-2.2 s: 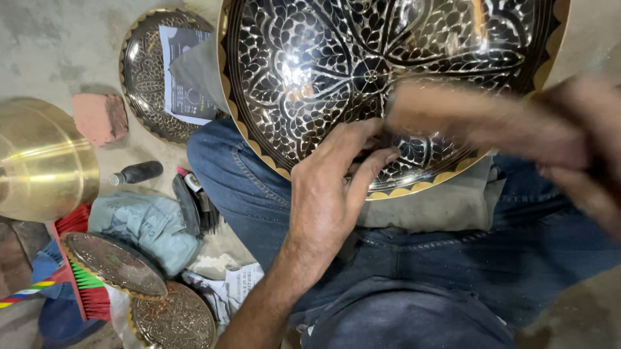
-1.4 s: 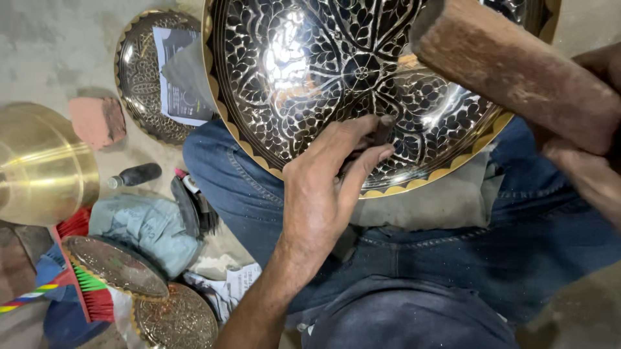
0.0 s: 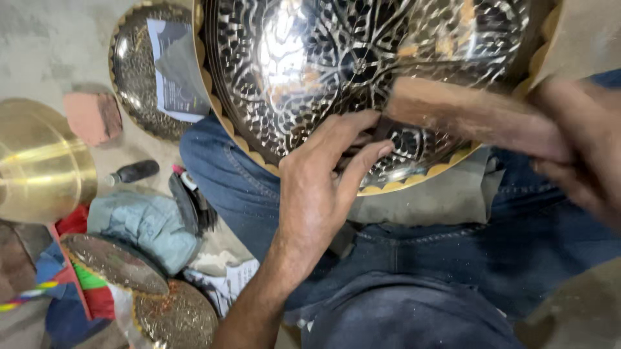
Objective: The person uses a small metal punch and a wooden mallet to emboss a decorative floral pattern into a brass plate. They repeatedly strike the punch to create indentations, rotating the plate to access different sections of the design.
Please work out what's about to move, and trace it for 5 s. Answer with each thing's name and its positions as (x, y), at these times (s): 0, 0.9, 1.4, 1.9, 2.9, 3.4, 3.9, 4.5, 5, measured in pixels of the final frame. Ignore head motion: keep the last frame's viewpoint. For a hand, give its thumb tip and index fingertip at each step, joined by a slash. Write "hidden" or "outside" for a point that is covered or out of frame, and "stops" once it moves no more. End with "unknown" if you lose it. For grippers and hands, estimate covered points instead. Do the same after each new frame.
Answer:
large black engraved brass plate: (374, 54) (374, 54) (374, 54) (400, 16) (424, 49) (462, 120) (428, 23) (402, 27) (403, 26)
wooden block mallet: (485, 118) (479, 99) outside (609, 24) outside outside outside outside outside
small metal punch: (381, 130) (383, 122) (294, 143) (301, 39) (127, 113) (92, 58) (157, 40) (143, 53) (218, 105)
left hand: (383, 148)/(374, 116) (384, 144)/(375, 111) (325, 138)/(301, 122) (320, 52)/(289, 20) (135, 125)/(143, 91) (45, 73)/(72, 6) (166, 37)/(208, 38) (159, 25)/outside outside
right hand: (532, 160)/(534, 128) (523, 150)/(521, 117) (560, 85)/(555, 71) (511, 103)/(558, 68) (546, 145)/(609, 119) (578, 62)/(611, 43) (550, 112)/(585, 113) (535, 100)/(570, 79) (531, 108)/(566, 85)

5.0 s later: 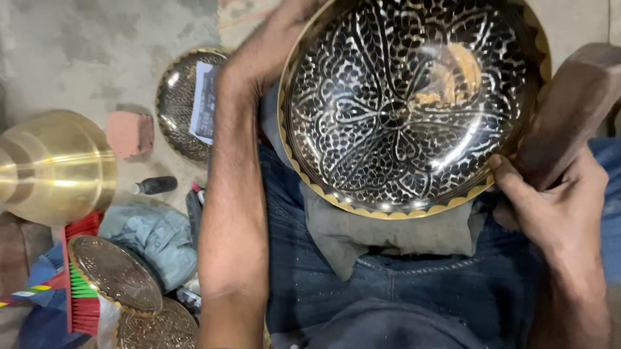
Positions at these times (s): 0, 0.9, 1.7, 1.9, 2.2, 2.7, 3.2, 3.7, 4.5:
wooden block mallet: (568, 116) (572, 112) (415, 172) (419, 148) (417, 137) (408, 151) (402, 139) (402, 139) (413, 152)
small metal punch: (290, 132) (347, 189) (327, 175) (330, 170) (329, 169) (322, 183) (325, 177) (326, 174) (323, 184)
left hand: (340, 16)/outside (361, 186)/(345, 168) (342, 181)/(327, 157) (343, 180)/(328, 161) (345, 178)/(326, 161) (340, 178)/(324, 163) (339, 180)/(321, 164) (338, 179)/(321, 163) (341, 180)/(324, 167)
right hand: (496, 163)/(519, 150) (527, 173)/(546, 164) (473, 195)/(459, 142) (461, 161)/(448, 120) (465, 141)/(446, 104) (446, 157)/(440, 114) (457, 172)/(442, 126) (458, 160)/(451, 120) (475, 168)/(457, 128)

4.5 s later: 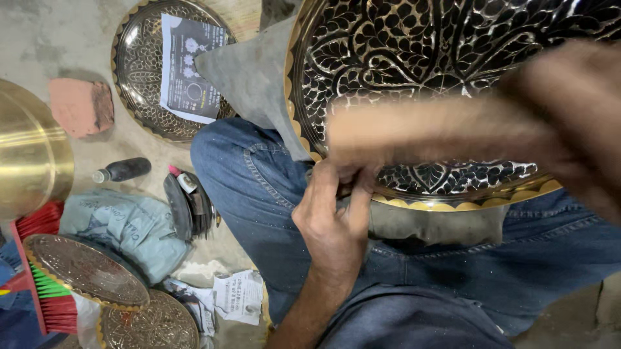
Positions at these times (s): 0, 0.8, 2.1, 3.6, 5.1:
wooden block mallet: (446, 131) (435, 111) (443, 133) (436, 137) (445, 145)
small metal punch: (349, 174) (359, 159) (360, 160) hidden hidden
left hand: (371, 169)/(352, 155) (373, 165)/(354, 151) (373, 165)/(354, 149) (373, 168)/(356, 155) (377, 166)/(360, 141)
right hand: (524, 152)/(505, 103) (518, 154)/(495, 107) (513, 157)/(501, 113) (504, 159)/(485, 107) (506, 177)/(501, 122)

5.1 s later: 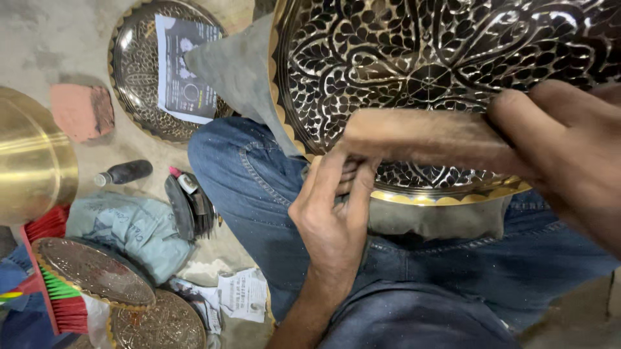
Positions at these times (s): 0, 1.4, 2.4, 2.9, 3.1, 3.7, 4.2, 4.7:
large black engraved brass plate: (437, 60) (437, 69) (454, 66) stops
wooden block mallet: (441, 139) (610, 112) (563, 154) (542, 152) (549, 124) (589, 119) (549, 140) (535, 157)
small metal punch: hidden (355, 163) (467, 148) (467, 145) (470, 142) (468, 144) (470, 145) (463, 152)
left hand: (370, 163)/(352, 138) (372, 172)/(357, 140) (467, 170)/(464, 134) (469, 168)/(464, 131) stops
right hand: (505, 171)/(498, 114) (526, 160)/(571, 142) (574, 198)/(600, 140) (567, 193)/(569, 146) (573, 189)/(575, 146) (563, 188)/(559, 154) (566, 196)/(566, 159) (551, 184)/(556, 149)

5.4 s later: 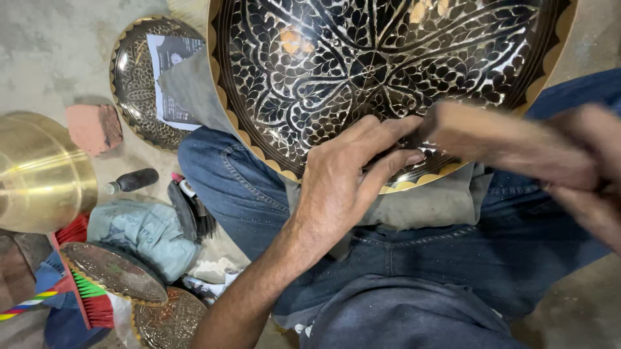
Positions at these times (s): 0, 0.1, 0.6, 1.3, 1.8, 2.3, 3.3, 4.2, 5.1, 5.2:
wooden block mallet: (512, 143) (534, 107) (487, 142) (524, 128) (496, 140) (494, 144) (523, 76) (477, 130) (480, 134) (502, 111)
small metal punch: (414, 139) (419, 135) (393, 138) (400, 134) (399, 138) (376, 126) (384, 132) (380, 136) (385, 134) (393, 128)
left hand: (415, 161)/(414, 124) (414, 161)/(414, 124) (397, 157)/(394, 121) (398, 158)/(395, 120) (396, 160)/(395, 125) (385, 143)/(373, 113) (386, 147)/(377, 118) (389, 146)/(379, 112) (392, 147)/(385, 115) (392, 147)/(386, 113)
right hand: (535, 175)/(537, 158) (530, 174)/(533, 148) (529, 189)/(529, 140) (524, 178)/(524, 130) (530, 181)/(531, 136) (530, 188)/(537, 137) (512, 142)/(510, 85) (530, 159)/(533, 115) (534, 169)/(548, 117) (531, 167)/(545, 118)

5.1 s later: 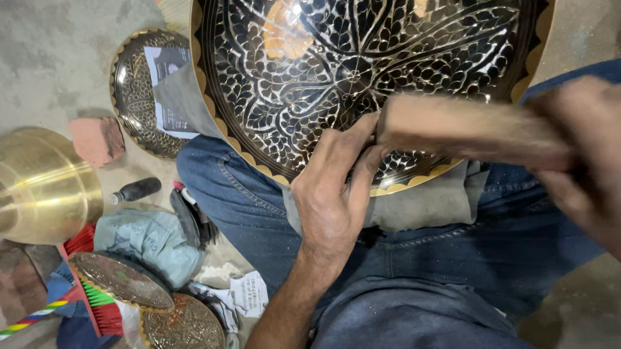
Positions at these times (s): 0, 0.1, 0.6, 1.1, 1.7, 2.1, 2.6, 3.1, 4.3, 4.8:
wooden block mallet: (475, 131) (497, 107) (473, 129) (459, 119) (478, 96) (472, 79) (474, 115) (477, 125) (478, 124) (493, 80)
small metal punch: (375, 136) (382, 129) (375, 138) (349, 145) (362, 132) (363, 133) (363, 129) (360, 130) (363, 131) (366, 133)
left hand: (383, 148)/(373, 117) (383, 148)/(374, 115) (377, 151)/(370, 116) (359, 151)/(346, 124) (366, 148)/(352, 120) (366, 148)/(354, 122) (368, 149)/(352, 122) stops
right hand: (533, 165)/(544, 111) (529, 163)/(541, 112) (537, 164)/(532, 122) (522, 134)/(518, 80) (535, 129)/(517, 90) (526, 128)/(507, 90) (524, 123)/(509, 85) (523, 131)/(510, 93) (522, 139)/(516, 100) (520, 141)/(516, 101)

